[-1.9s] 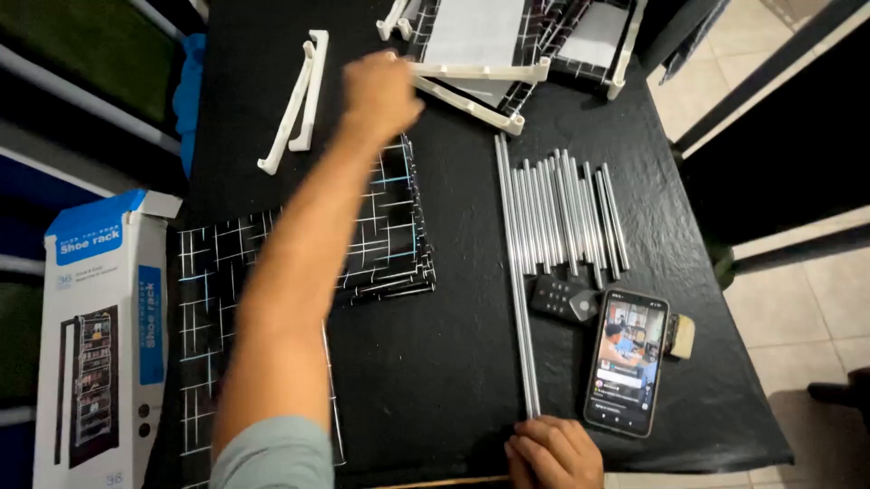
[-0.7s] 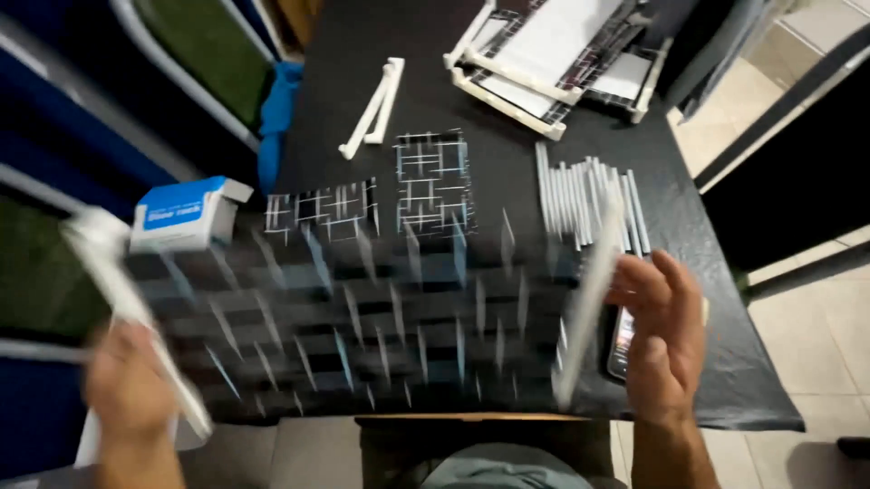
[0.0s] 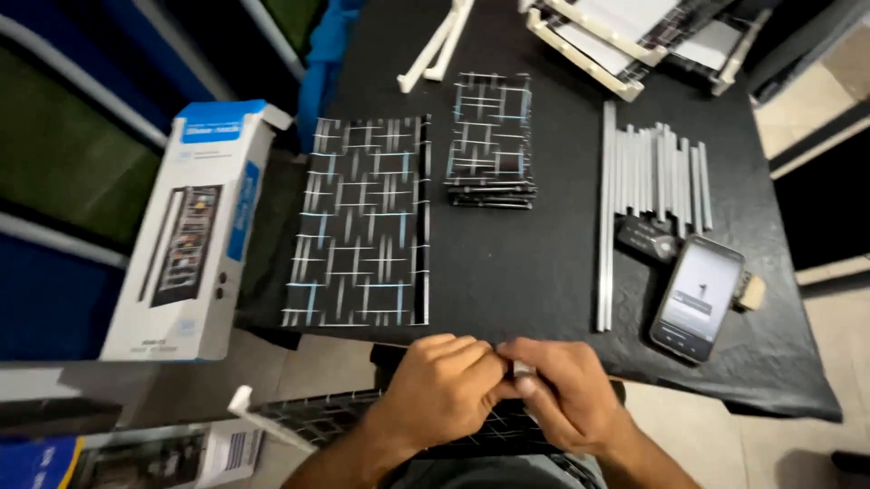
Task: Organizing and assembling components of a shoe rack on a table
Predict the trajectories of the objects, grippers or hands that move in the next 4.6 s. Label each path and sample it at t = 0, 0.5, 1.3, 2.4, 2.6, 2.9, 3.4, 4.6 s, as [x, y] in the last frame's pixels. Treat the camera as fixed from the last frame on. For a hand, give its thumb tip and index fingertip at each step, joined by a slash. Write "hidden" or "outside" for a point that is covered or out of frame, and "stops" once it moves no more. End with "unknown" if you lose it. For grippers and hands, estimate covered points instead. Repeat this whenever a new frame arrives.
black patterned fabric shelf with white underside: [340, 418] [334, 444] [438, 429] [319, 439] hidden hidden hidden [432, 404]
white plastic side bracket: [523, 369] [530, 396] [455, 374] [533, 468] [517, 467] [490, 460] hidden [477, 47]
white plastic side bracket: [272, 424] [264, 448] hidden [246, 437] [234, 449] hidden hidden hidden
left hand: [523, 379]/[492, 379] [518, 407]/[507, 406] [408, 375]/[391, 393] [529, 457]/[501, 445] [514, 451]/[485, 444] [475, 438]/[453, 446] [458, 416]/[437, 419] [381, 395]/[363, 424]
right hand: [523, 380]/[503, 349] [512, 418]/[516, 388] [528, 478]/[502, 364] [539, 460]/[527, 459] [531, 454]/[516, 452] [493, 449]/[476, 445] [481, 428]/[456, 420] [466, 114]/[454, 85]

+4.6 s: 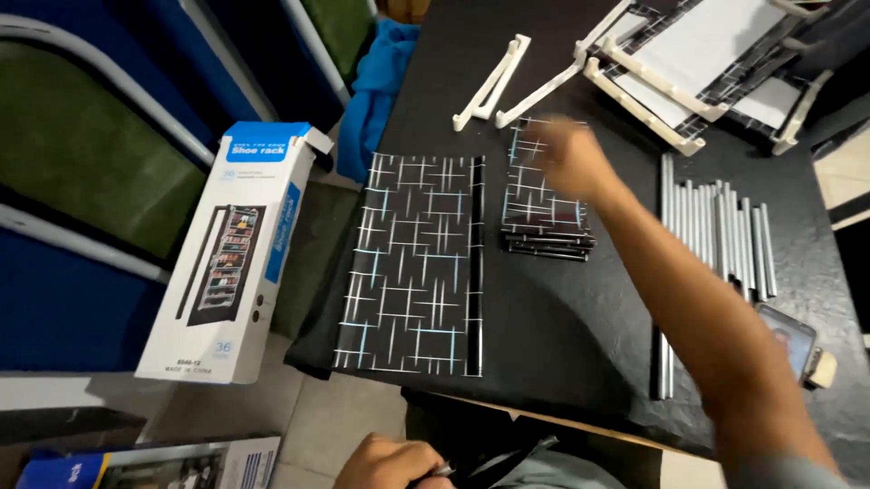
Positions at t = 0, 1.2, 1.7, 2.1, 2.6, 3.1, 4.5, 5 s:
black patterned fabric shelf with white underside: [496, 469] [553, 370] [417, 291] [398, 267] stops
white plastic side bracket: hidden [386, 475] outside [274, 451] [364, 328] [530, 292] [575, 392] [614, 417]
long metal rod: hidden hidden outside [475, 392] [633, 186] [851, 345] [663, 274] [663, 274]
long metal rod: hidden hidden [233, 433] [281, 326] [359, 150] [624, 140] [703, 334] [842, 463]
left hand: [454, 463]/outside [404, 485]/[407, 448] outside unknown
right hand: [532, 162]/[523, 134] [633, 290]/[630, 294] [461, 174]/[469, 172] [418, 178]/[417, 153] [539, 354]/[483, 267] [778, 365]/[703, 387] [798, 385]/[782, 337] [842, 482]/[785, 441]

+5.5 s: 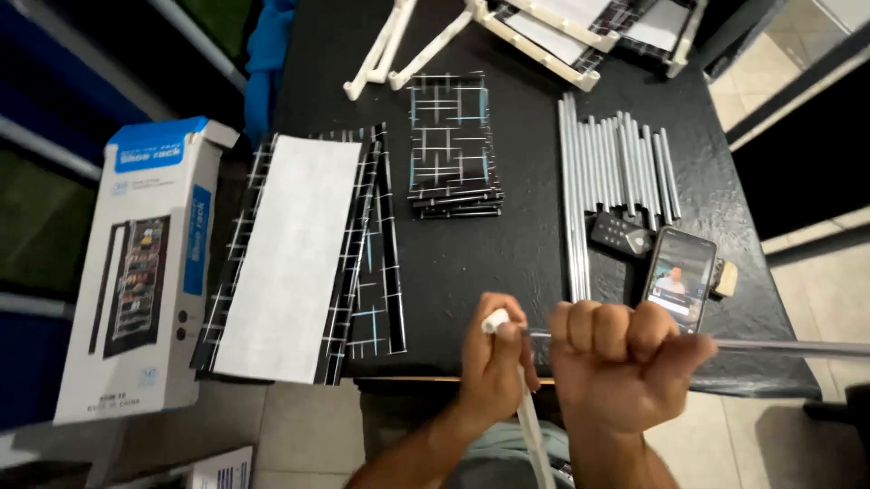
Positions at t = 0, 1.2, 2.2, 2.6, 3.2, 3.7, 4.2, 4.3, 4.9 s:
white plastic side bracket: [523, 401] [444, 317] [301, 125] [357, 64] [370, 61] stops
long metal rod: [707, 345] [735, 318] [508, 195] [526, 209] stops
black patterned fabric shelf with white underside: [578, 11] [578, 11] [578, 11] [578, 11] [578, 11] outside outside outside [502, 416]
white plastic side bracket: [560, 24] [560, 24] [560, 24] [560, 24] [545, 9] [545, 5] outside outside [200, 443]
left hand: [508, 325]/[528, 325] [390, 270]/[410, 268] [300, 193]/[292, 155] [350, 66]/[343, 36] [618, 57]/[613, 33] [631, 15]/[633, 2] outside unknown
right hand: [705, 345]/[639, 360] [828, 363]/[816, 359] [526, 342]/[529, 328] [522, 341]/[527, 342] [548, 358]/[528, 352] [552, 362]/[528, 364] [544, 363]/[546, 369] [561, 363]/[560, 362] outside/[729, 252]

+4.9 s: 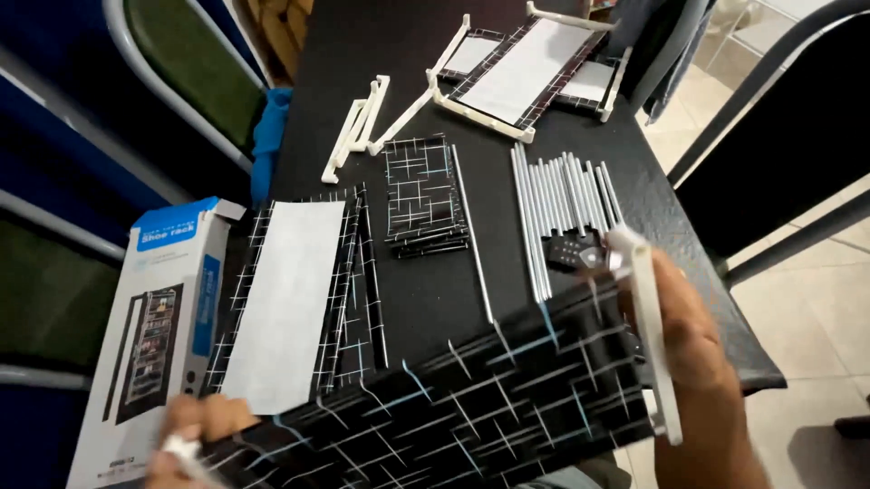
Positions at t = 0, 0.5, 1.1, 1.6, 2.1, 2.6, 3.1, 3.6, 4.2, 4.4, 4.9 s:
black patterned fabric shelf with white underside: [442, 407] [468, 450] hidden hidden hidden hidden hidden [328, 485] hidden hidden hidden
white plastic side bracket: [188, 462] outside outside outside outside outside outside hidden hidden hidden hidden
white plastic side bracket: [650, 337] [584, 374] [486, 389] [488, 421] [491, 455] outside [426, 463] [365, 439] outside [436, 469] outside
left hand: [173, 448]/[194, 445] [346, 425]/[350, 416] [478, 428]/[473, 429] [471, 435]/[438, 456] [481, 465]/[450, 486] [477, 463]/[437, 485] [470, 487]/outside [254, 403]/[269, 422] [366, 469]/outside [407, 472]/[399, 481] [439, 474]/[418, 484]
right hand: [683, 317]/[598, 246] [578, 403]/[559, 328] [454, 451]/[427, 388] [440, 453]/[468, 429] [456, 470]/[471, 454] [457, 479]/[451, 465] outside/[497, 469] [479, 475]/[434, 468] [430, 472]/[375, 453] [433, 482]/[389, 473] [432, 486]/[426, 482]

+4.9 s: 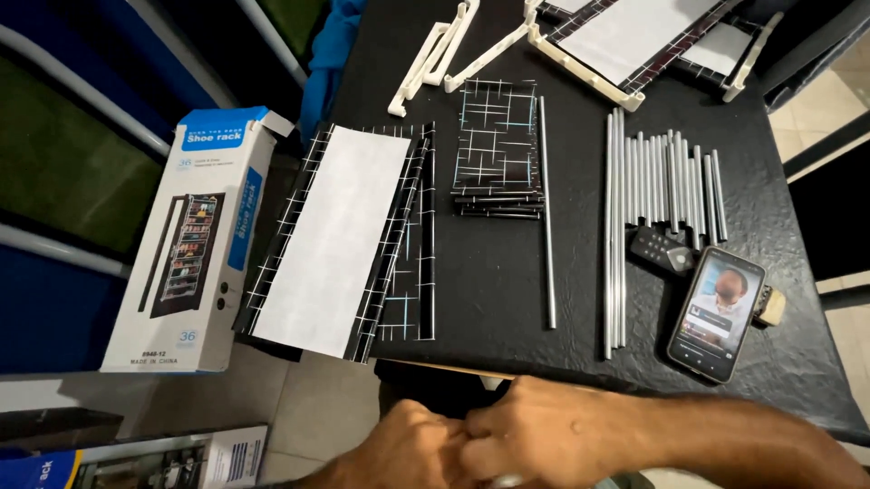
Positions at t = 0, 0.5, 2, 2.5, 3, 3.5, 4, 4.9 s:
black patterned fabric shelf with white underside: hidden [443, 460] [400, 309] [343, 222] [336, 242] [308, 229] stops
white plastic side bracket: hidden hidden hidden outside [189, 415] [385, 286] [445, 257] [459, 252]
white plastic side bracket: [506, 480] [518, 200] [499, 50] stops
long metal rod: hidden hidden hidden [295, 452] [435, 369] [706, 208] [649, 227] [642, 234]
long metal rod: hidden hidden hidden [115, 399] [242, 280] [421, 116] [484, 105] [508, 118]
left hand: [484, 462]/[459, 466] [382, 437]/[349, 465] unknown
right hand: [483, 479]/[476, 472] [545, 150]/[547, 150] [516, 212]/[516, 223] [374, 109]/[380, 85] [348, 163]/[331, 120] [553, 278]/[526, 299] [645, 347]/[664, 315] [759, 371]/[775, 347]

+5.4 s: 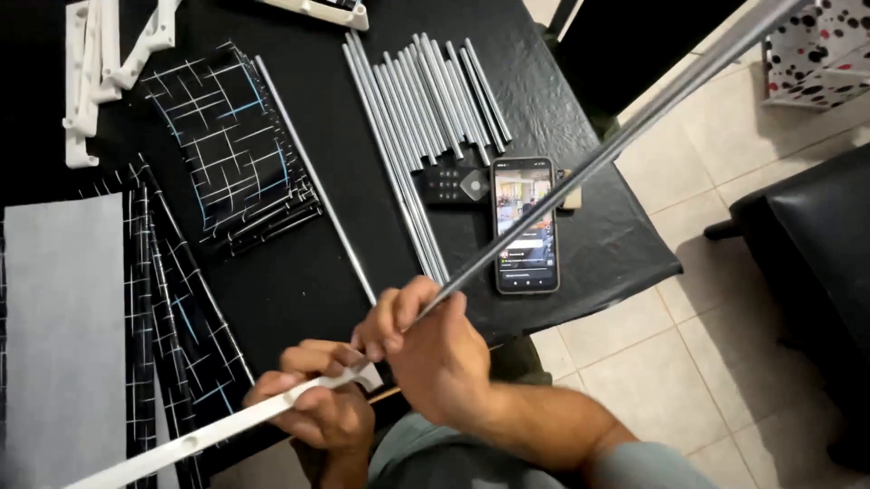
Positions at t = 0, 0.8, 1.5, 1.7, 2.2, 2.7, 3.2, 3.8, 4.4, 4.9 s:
white plastic side bracket: [224, 428] [188, 361] [186, 291] [222, 266] [168, 294] [32, 386] [188, 337] [334, 409] [331, 456] outside
long metal rod: [598, 160] [528, 195] [464, 294] [493, 280] [437, 190] [286, 187] [257, 219] stops
long metal rod: [139, 149] [89, 167] [96, 120] [163, 86] [43, 130] outside [274, 140] [499, 253] [527, 271] [588, 183]
left hand: [305, 392]/[293, 371] [295, 361]/[302, 361] [323, 318]/[330, 317] [316, 318]/[346, 332] [300, 320]/[335, 332] [197, 388]/[203, 384] [318, 401]/[319, 400] [271, 410]/[267, 336] [245, 394]/[279, 361] [137, 464]/[169, 420]
right hand: [460, 302]/[409, 326] [471, 285]/[431, 339] [471, 285]/[426, 321] [469, 284]/[425, 326] [446, 231]/[397, 285] [383, 278]/[365, 218] [363, 334]/[368, 223] [375, 329]/[360, 318] [395, 309]/[389, 356] [550, 227]/[538, 219]

